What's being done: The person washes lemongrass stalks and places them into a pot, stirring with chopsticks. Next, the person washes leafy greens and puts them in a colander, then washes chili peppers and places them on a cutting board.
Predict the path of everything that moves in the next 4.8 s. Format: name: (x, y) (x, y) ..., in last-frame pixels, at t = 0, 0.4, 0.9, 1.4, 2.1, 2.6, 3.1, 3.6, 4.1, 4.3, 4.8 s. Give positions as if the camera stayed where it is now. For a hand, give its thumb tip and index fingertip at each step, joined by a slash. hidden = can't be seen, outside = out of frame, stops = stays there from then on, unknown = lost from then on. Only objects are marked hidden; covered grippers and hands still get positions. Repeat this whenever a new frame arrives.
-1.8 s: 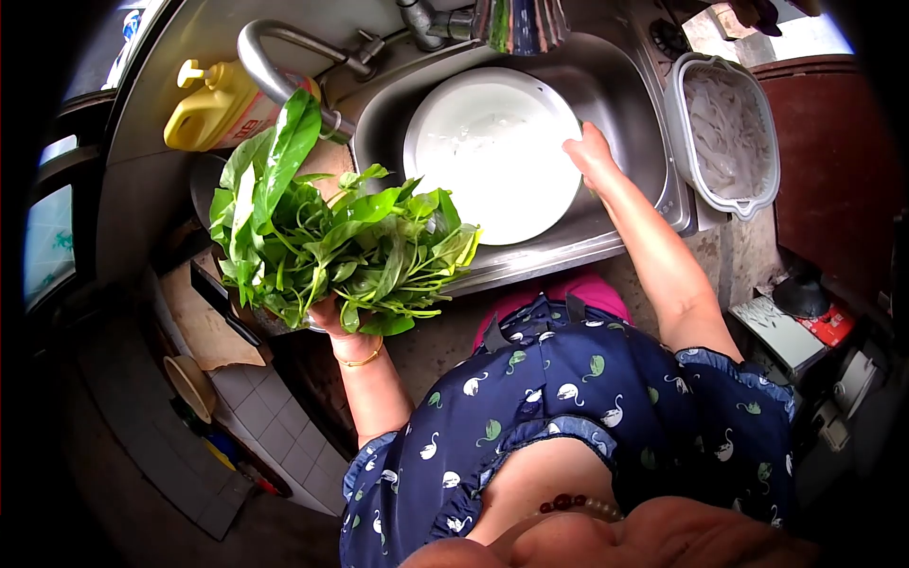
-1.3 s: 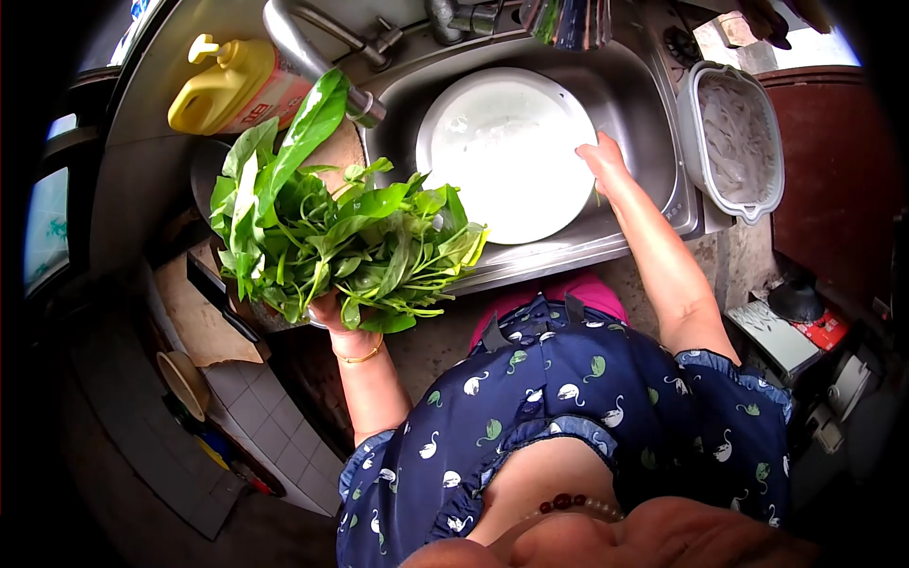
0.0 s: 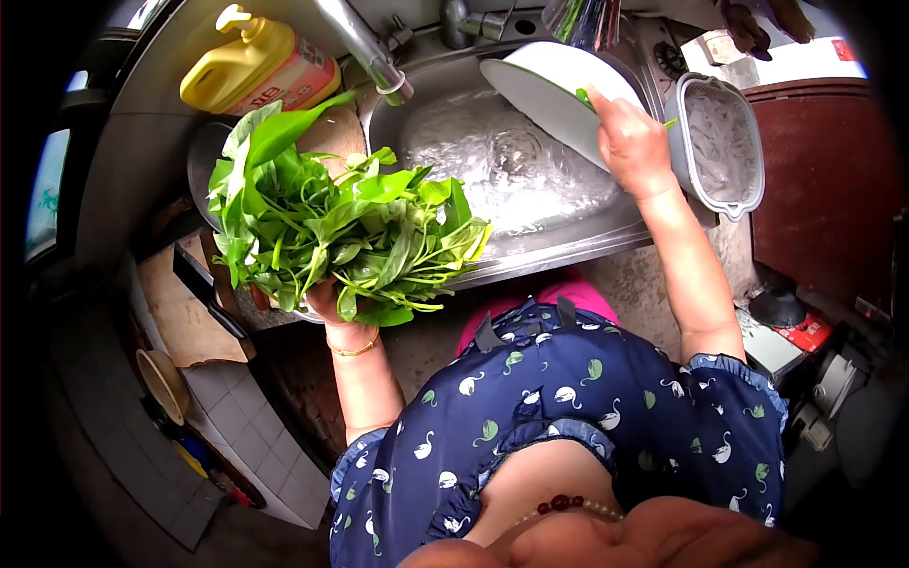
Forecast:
bunch of leafy greens: (335, 224) (346, 240) (341, 239) (338, 246) (335, 282) (269, 446) (286, 517) (221, 510) (173, 474) (171, 451) (179, 436)
white basin: (565, 102) (540, 112) (486, 153) (505, 155) (505, 155) (505, 155) (505, 155) (505, 155) hidden hidden hidden
thin metal faucet lever: (507, 18) (507, 18) (507, 18) (471, 12) hidden hidden hidden hidden hidden hidden hidden
left hand: (325, 266)/(315, 219) (344, 278)/(328, 230) (361, 267)/(354, 236) (368, 273)/(351, 244) (351, 302)/(327, 263) (275, 458)/(259, 443) (289, 527)/(277, 516) (225, 522)/(217, 515) (172, 481)/(170, 476) (171, 455)/(171, 450) (180, 436)/(178, 431)
right hand: (608, 119)/(587, 89) (607, 126)/(584, 87) (549, 96)/(559, 86) outside (507, 25)/(504, 1) (564, 100)/(559, 78) (354, 315)/(345, 297) (192, 369)/(186, 365) (156, 415)/(154, 412) (150, 424)/(149, 421) (176, 430)/(172, 427)

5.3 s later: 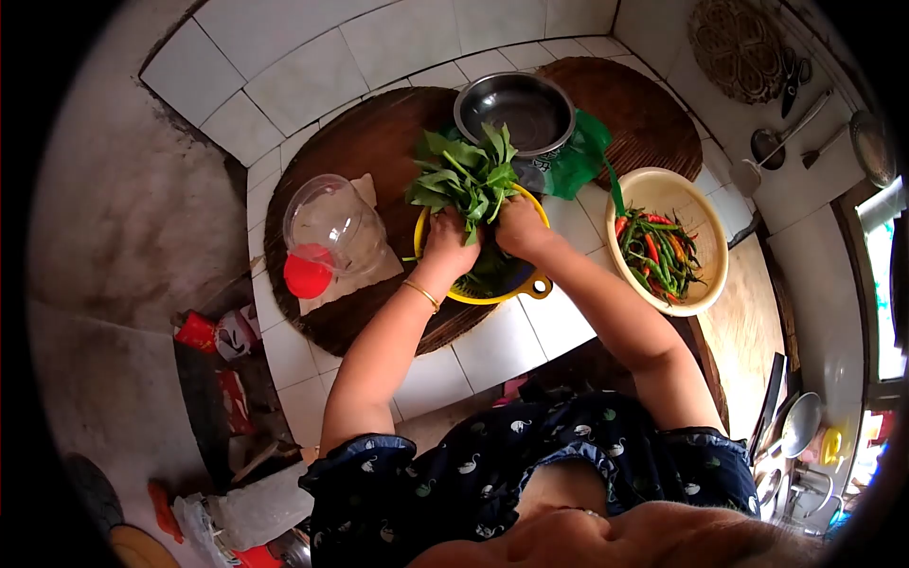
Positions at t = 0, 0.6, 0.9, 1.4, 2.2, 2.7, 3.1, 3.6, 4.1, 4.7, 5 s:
bunch of leafy greens: (469, 192) (478, 207) (463, 236) (470, 243) (469, 233) (487, 220) (508, 231) (509, 244) stops
beige plastic colander: (668, 241) (668, 241) (668, 241) (668, 241) (668, 241) (668, 241) (668, 241) (669, 244) (689, 279) (741, 418) (729, 389)
red and green chili peppers: (658, 254) (658, 254) (658, 254) (658, 254) (658, 254) (658, 254) (658, 254) (660, 254) (674, 285) (726, 409) (706, 377)
left hand: (477, 222)/(463, 200) (482, 232)/(464, 210) (481, 254)/(476, 219) (475, 268)/(452, 215) (524, 309)/(508, 260) (530, 298)/(508, 250) (509, 284)/(500, 240) (505, 274)/(507, 222) (492, 284)/(479, 238) (696, 415)/(706, 395) (730, 397)/(731, 387)
right hand: (494, 226)/(494, 206) (458, 151)/(463, 157) (483, 226)/(464, 195) (495, 242)/(478, 215) (499, 253)/(482, 222) (507, 249)/(495, 212) (692, 262)/(712, 229) (695, 296)/(685, 296) (707, 345)/(701, 337) (727, 454)/(727, 447) (726, 437)/(721, 429)

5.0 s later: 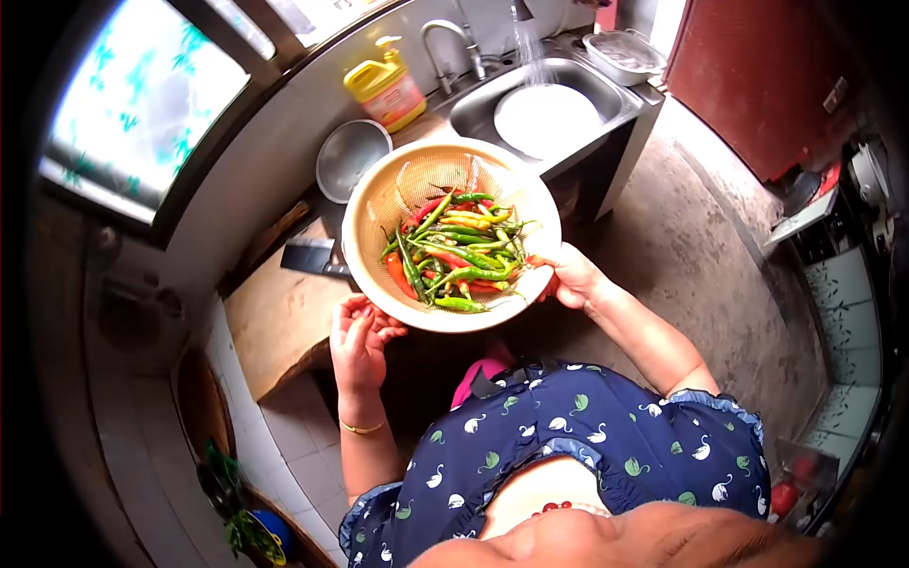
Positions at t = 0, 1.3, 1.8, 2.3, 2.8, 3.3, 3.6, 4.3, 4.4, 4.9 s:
beige plastic colander: (452, 234) (444, 232) (436, 236) (412, 273) (387, 311) (243, 544) outside hidden hidden outside
red and green chili peppers: (454, 250) (499, 187) (501, 195) stops
left hand: (373, 302)/(374, 288) (414, 178)/(408, 180) (399, 217)/(393, 214) (383, 338)/(372, 323) (382, 399)/(376, 380) outside outside unknown
right hand: (536, 245)/(524, 249) (514, 233)/(507, 237) (511, 230)/(499, 233) (501, 236)/(493, 219) (468, 285)/(458, 244) (444, 305)/(437, 267) (435, 321)/(426, 285) (339, 423)/(323, 399) (334, 439)/(318, 416) (297, 494)/(284, 474)

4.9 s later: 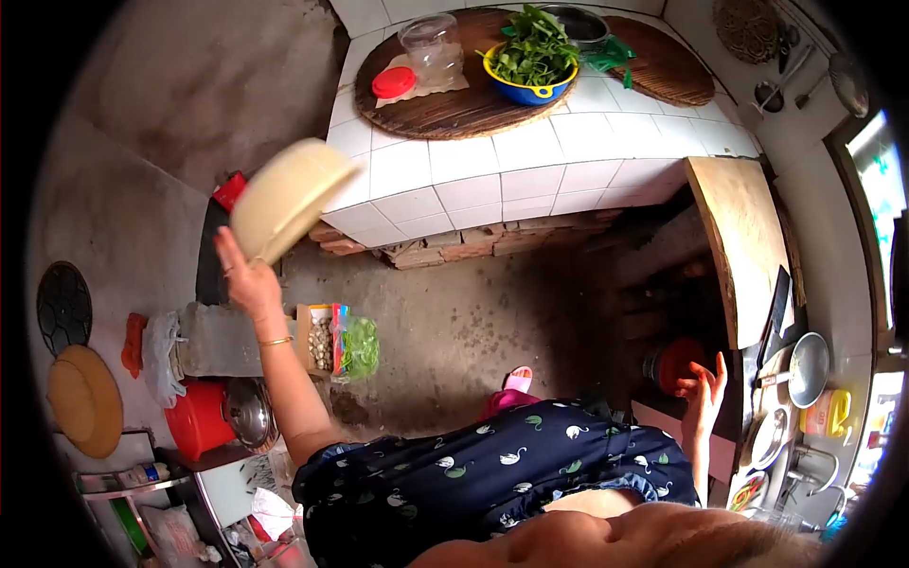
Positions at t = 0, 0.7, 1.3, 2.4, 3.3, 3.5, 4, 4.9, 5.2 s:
white basin: (748, 493) (748, 493) (748, 493) (748, 493) (748, 493) (748, 493) (713, 480) stops
beige plastic colander: (291, 199) (309, 172) (340, 154) (387, 112) stops
red and green chili peppers: (744, 494) (744, 494) (744, 494) (720, 475) (699, 473) (699, 474) (693, 472) (692, 470) (700, 470)
left hand: (251, 269)/(223, 237) (269, 207)/(269, 170) (337, 191)/(341, 187) (471, 247)/(471, 256) (624, 272)/(624, 277) (676, 260)/(674, 263) (721, 466)/(719, 454) (718, 473)/(718, 472) (717, 468)/(718, 466)
right hand: (702, 375)/(717, 354) (700, 346)/(714, 327) (714, 375)/(726, 361) (736, 472)/(747, 462) (721, 476)/(732, 470) (718, 476)/(729, 468) (708, 483)/(721, 467) (729, 467)/(742, 461) (729, 476)/(738, 465)

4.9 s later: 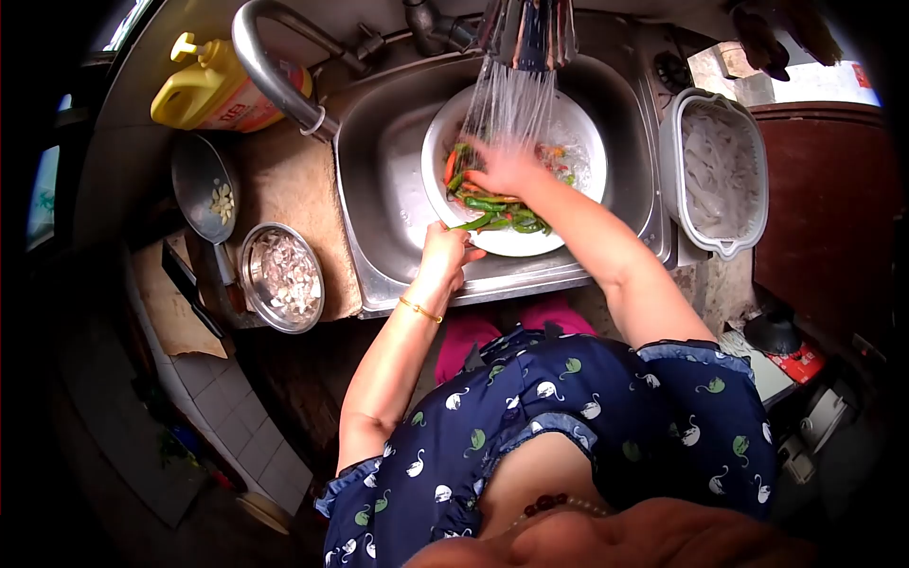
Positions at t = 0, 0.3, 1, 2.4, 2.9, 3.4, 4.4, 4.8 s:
white basin: (514, 170) (506, 172) (499, 173) (494, 170) stops
red and green chili peppers: (504, 189) (493, 194) (493, 182) (462, 178) (475, 184) (481, 180) (470, 176) (470, 176)
left hand: (467, 234)/(472, 219) (458, 237)/(462, 221) (449, 238)/(449, 220) (437, 235)/(440, 218) (434, 229)/(441, 215) (431, 229)/(437, 214) stops
right hand: (476, 173)/(472, 135) (477, 203)/(464, 173) (459, 194)/(440, 161) (467, 215)/(445, 186) (468, 176)/(456, 132) (503, 184)/(493, 153) (529, 62)/(531, 56) (484, 70)/(498, 65)

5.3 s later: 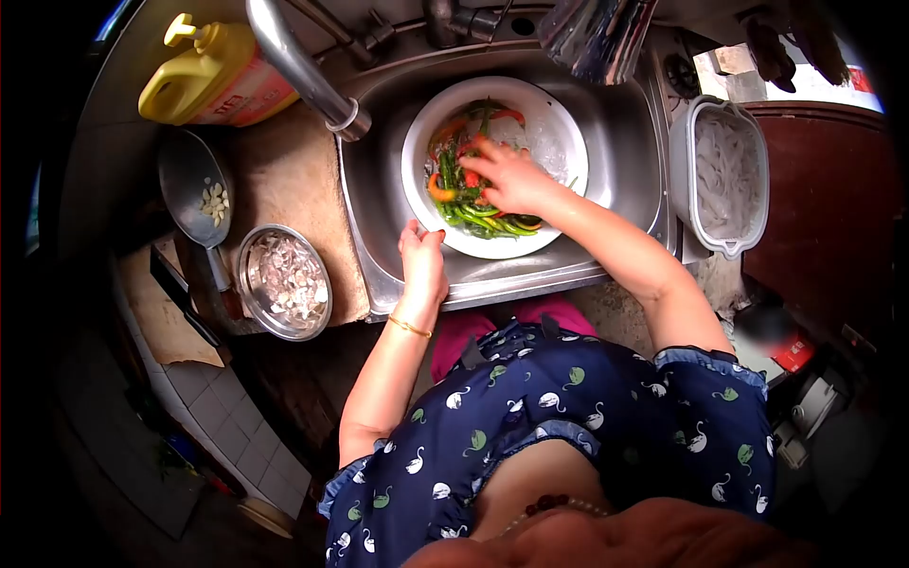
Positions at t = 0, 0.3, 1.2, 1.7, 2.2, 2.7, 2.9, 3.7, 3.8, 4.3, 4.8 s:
red and green chili peppers: (480, 173) (495, 167) (518, 159) (502, 176) (525, 162) (509, 164) (487, 169) (439, 178) (438, 180) (472, 189) (474, 210)
left hand: (434, 232)/(417, 215) (462, 166)/(435, 139) (485, 149)/(475, 127) (487, 157)/(479, 137) (488, 165)/(477, 132) (469, 170)/(455, 139) (459, 172)/(444, 142) (424, 183)/(414, 153) (416, 182)/(404, 149) (441, 179)/(427, 150) (449, 189)/(435, 163)
right hand: (488, 186)/(470, 162) (508, 131)/(517, 115) (510, 119)/(506, 92) (494, 126)/(483, 127) (498, 166)/(484, 131) (530, 140)/(525, 105) (529, 158)/(534, 126) (516, 186)/(494, 159) (525, 181)/(505, 152) (547, 171)/(533, 136) (555, 160)/(544, 124)

